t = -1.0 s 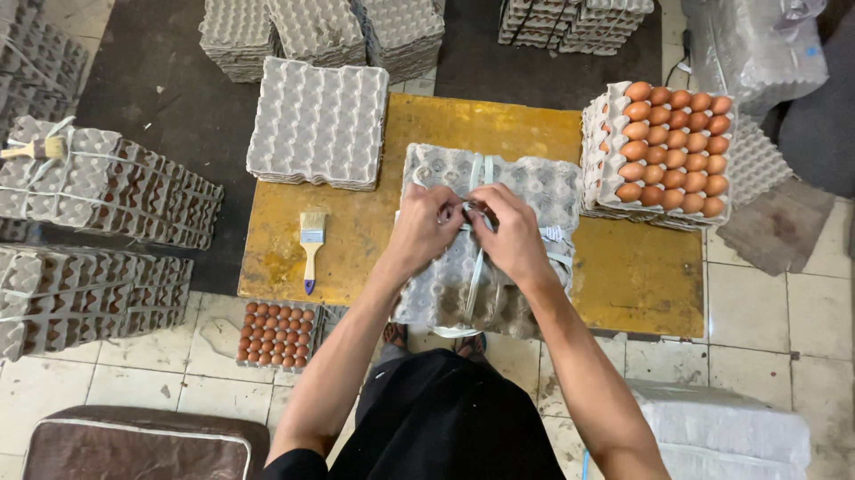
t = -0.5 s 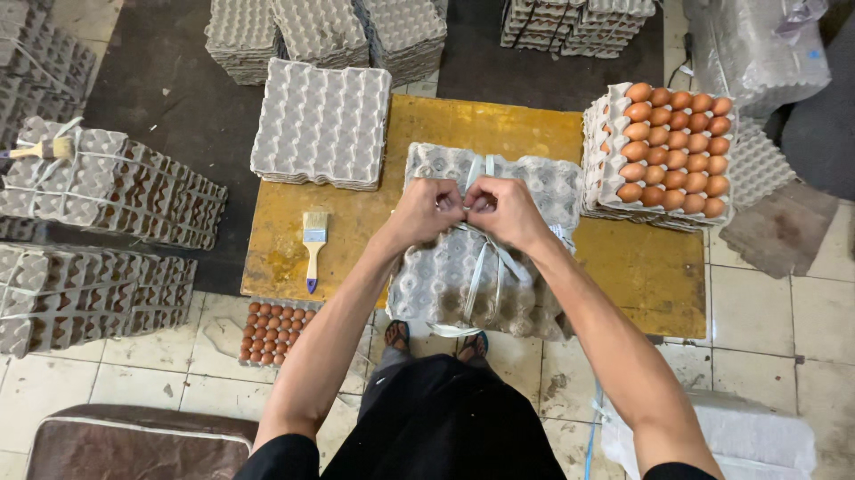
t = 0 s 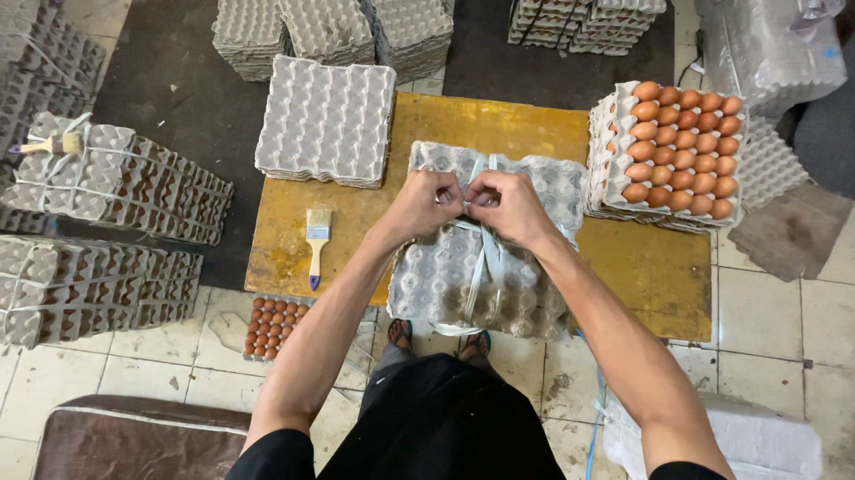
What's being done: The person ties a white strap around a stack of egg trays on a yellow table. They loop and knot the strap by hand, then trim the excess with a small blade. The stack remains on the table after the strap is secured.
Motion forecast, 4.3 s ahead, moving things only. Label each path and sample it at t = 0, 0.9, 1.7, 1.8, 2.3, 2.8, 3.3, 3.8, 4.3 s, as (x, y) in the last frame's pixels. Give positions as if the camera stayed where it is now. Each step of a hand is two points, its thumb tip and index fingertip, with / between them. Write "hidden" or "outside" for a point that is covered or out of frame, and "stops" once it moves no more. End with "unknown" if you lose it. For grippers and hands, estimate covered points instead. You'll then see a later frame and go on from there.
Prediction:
left hand: (463, 206)/(458, 203) (469, 207)/(466, 207) (468, 206)/(469, 207) (467, 209)/(473, 210) (482, 201)/(477, 201) (475, 212)/(474, 208) (476, 212)/(468, 207) (479, 211)/(475, 208) (466, 210)/(466, 211)
right hand: (463, 208)/(468, 199) (464, 217)/(469, 206) (475, 212)/(481, 206) (475, 212)/(480, 208) (473, 212)/(475, 206) (483, 204)/(481, 199) (474, 214)/(478, 206) (476, 208)/(477, 205) (472, 216)/(476, 206)

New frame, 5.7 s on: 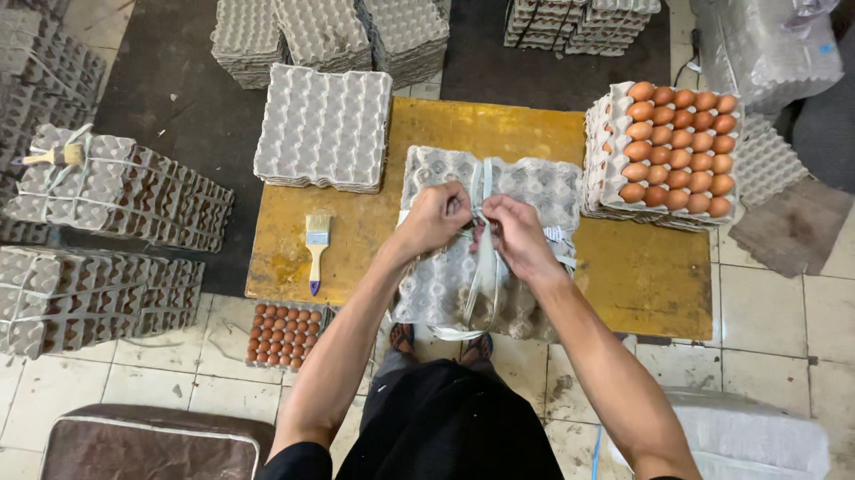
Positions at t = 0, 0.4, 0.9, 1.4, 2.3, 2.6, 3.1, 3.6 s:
left hand: (468, 214)/(464, 212) (468, 220)/(464, 219) (466, 222)/(463, 219) (470, 223)/(474, 222) (451, 214)/(462, 188) (461, 209)/(470, 205) (452, 175)/(451, 204) (342, 175)/(298, 162)
right hand: (483, 210)/(480, 210) (482, 214)/(480, 214) (489, 211)/(489, 208) (482, 222)/(483, 219) (593, 201)/(566, 175) (479, 244)/(478, 225) (517, 262)/(513, 253) (554, 247)/(566, 245)

